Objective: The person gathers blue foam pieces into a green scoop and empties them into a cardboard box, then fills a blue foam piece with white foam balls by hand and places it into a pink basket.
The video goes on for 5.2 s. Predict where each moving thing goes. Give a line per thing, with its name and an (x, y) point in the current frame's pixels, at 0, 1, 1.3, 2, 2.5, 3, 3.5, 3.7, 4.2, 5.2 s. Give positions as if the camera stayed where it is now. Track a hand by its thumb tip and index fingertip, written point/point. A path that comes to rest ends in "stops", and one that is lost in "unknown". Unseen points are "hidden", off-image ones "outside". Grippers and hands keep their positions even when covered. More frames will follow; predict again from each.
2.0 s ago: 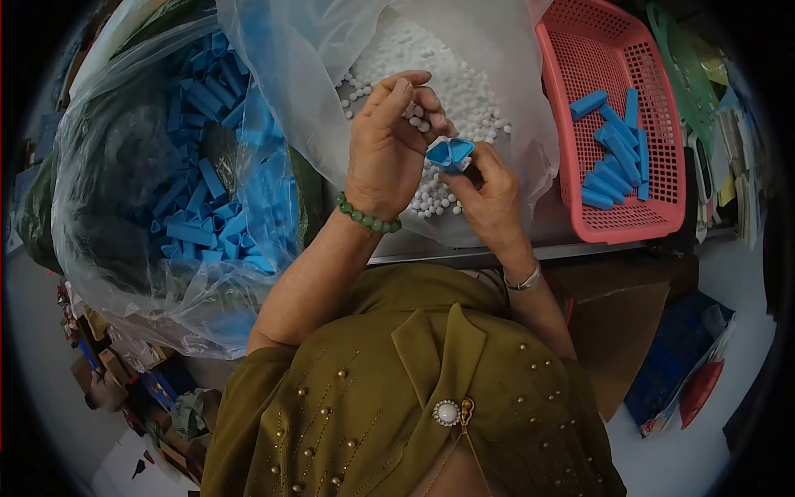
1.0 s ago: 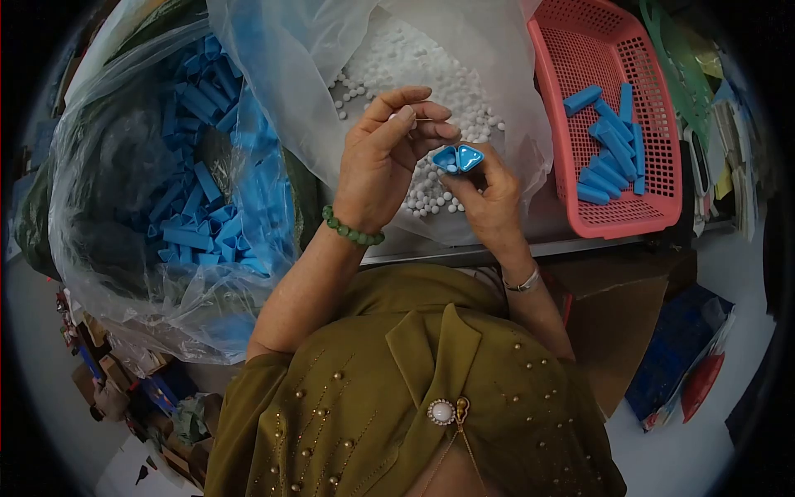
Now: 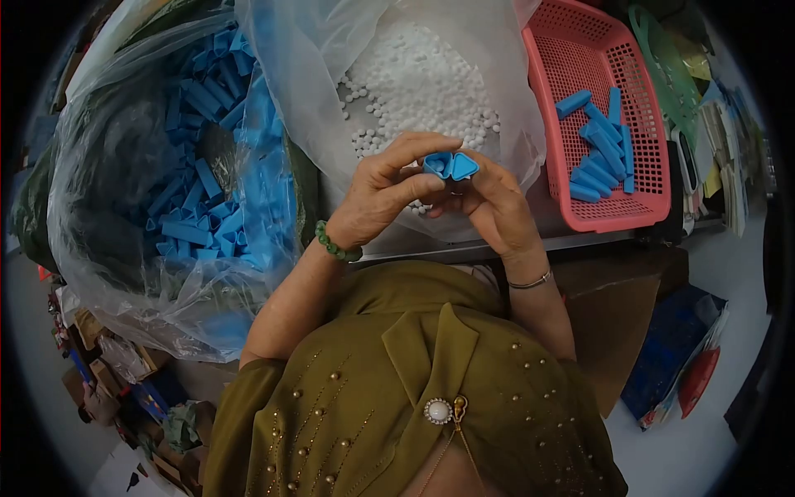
blue triangular tube with lid: (448, 168) (595, 157) stops
blue triangular tube with lid: hidden hidden hidden (516, 159) (506, 155) (434, 153) (429, 150) (436, 150) (454, 152) (451, 190)
handful of white balls: hidden hidden hidden hidden hidden (386, 122) (392, 114) (393, 109) (411, 118) hidden
left hand: (441, 183)/(454, 148) (210, 180)/(199, 176) (207, 184)/(196, 174) (459, 186)/(474, 137) (455, 182)/(441, 168) (352, 73)/(382, 99) (369, 78)/(400, 80) (368, 78)/(401, 81) (411, 106)/(424, 95) (457, 213)/(468, 169)
right hand: (478, 167)/(443, 156) (629, 163)/(624, 141) (496, 192)/(490, 168) (480, 177)/(492, 166) (485, 170)/(491, 160) (437, 173)/(445, 163) (430, 170)/(435, 150) (430, 167)/(432, 149) (441, 170)/(447, 152) (460, 181)/(438, 159)

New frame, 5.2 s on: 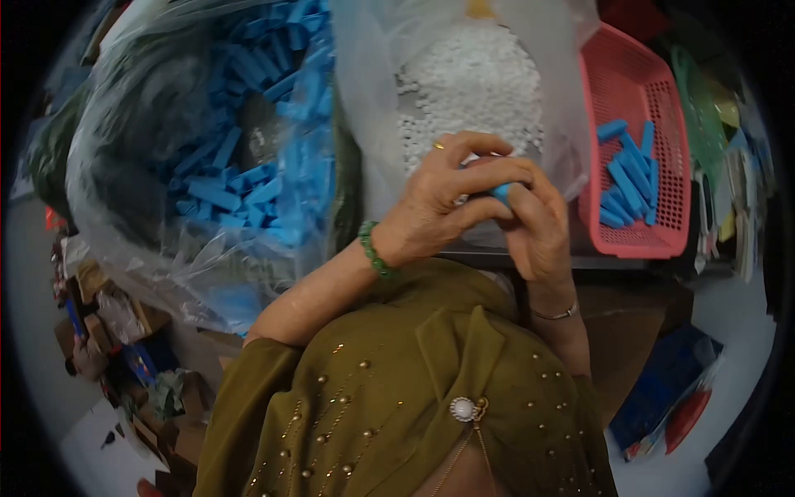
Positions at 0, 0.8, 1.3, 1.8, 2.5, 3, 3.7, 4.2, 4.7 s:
blue triangular tube with lid: hidden (235, 148) (466, 181) (522, 173) (519, 166) (501, 162) (490, 147) (489, 147) (501, 152)
handful of white balls: hidden hidden hidden hidden hidden (440, 118) (474, 109) (479, 109) (473, 102)
left hand: (503, 216)/(519, 176) (237, 154)/(236, 136) (415, 184)/(433, 157) (432, 171)/(428, 129) (472, 199)/(457, 161) (439, 80)/(443, 98) (457, 65)/(486, 79) (470, 71)/(490, 80) (466, 74)/(484, 80)
right hand: (511, 186)/(492, 162) (579, 198)/(566, 172) (462, 194)/(466, 158) (511, 186)/(515, 160) (508, 177)/(510, 152) (490, 177)/(497, 164) (484, 165)/(497, 158) (484, 166)/(496, 157) (485, 168)/(497, 150)

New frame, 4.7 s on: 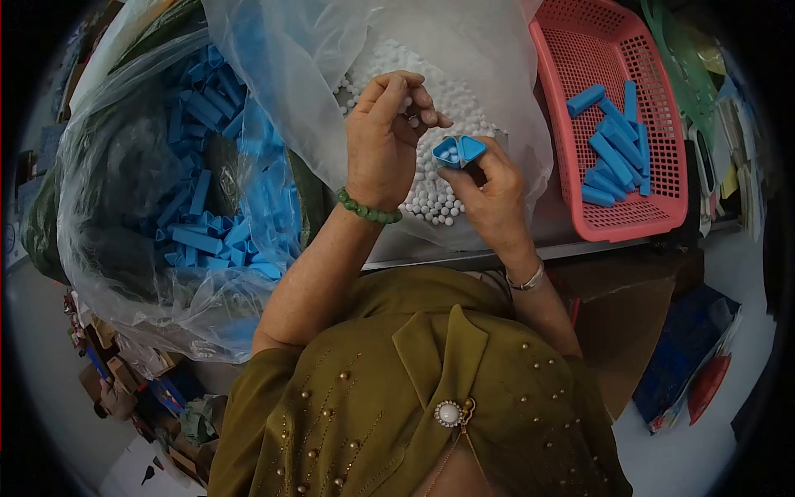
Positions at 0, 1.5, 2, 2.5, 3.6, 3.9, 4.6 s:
blue triangular tube with lid: (457, 153) (433, 203) (454, 221) (611, 122) hidden hidden hidden
left hand: (395, 80)/(418, 82) (420, 212)/(441, 181) (452, 237)/(471, 185) (335, 205)/(329, 160) (223, 87)/(218, 61) (203, 121)/(202, 98) (241, 79)/(248, 46)
right hand: (443, 173)/(453, 152) (474, 204)/(421, 183) (474, 224)/(460, 201) (614, 137)/(621, 120) (575, 168)/(557, 148) (608, 164)/(596, 140) (623, 181)/(609, 157)

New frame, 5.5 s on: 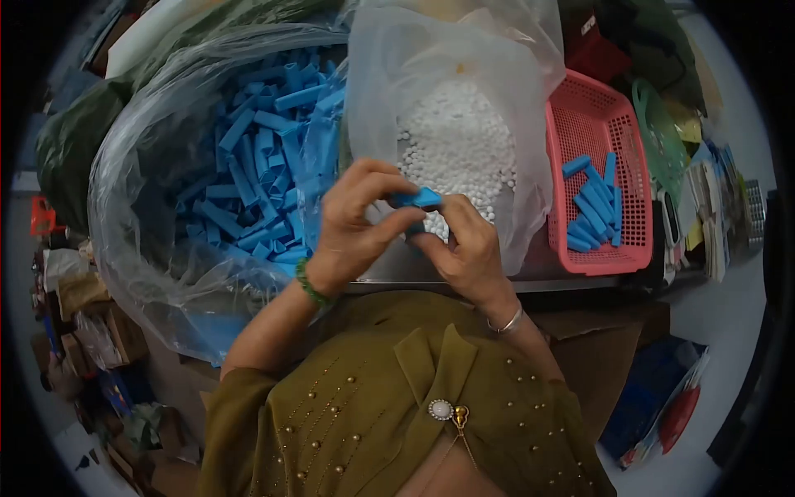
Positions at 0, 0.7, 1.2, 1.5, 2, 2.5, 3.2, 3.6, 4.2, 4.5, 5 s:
blue triangular tube with lid: (419, 201) (509, 215) (503, 212) (497, 209) (503, 208) (502, 209) (486, 205) (466, 193) (466, 193) (479, 197) (473, 199)
left hand: (416, 212)/(415, 188) (448, 214)/(456, 177) (434, 258)/(425, 181) (447, 224)/(437, 166) (427, 173)/(400, 139) (437, 175)/(424, 145) (453, 158)/(434, 156) (428, 119)/(451, 134) (419, 119)/(443, 127) (443, 139)/(452, 134) (463, 207)/(475, 183)
right hand: (428, 231)/(434, 199) (506, 223)/(511, 212) (495, 220)/(505, 212) (490, 219)/(500, 212) (498, 217)/(508, 210) (496, 218)/(507, 212) (482, 217)/(494, 213) (461, 207)/(470, 194) (461, 205)/(464, 184) (472, 210)/(474, 186) (487, 206)/(471, 188)

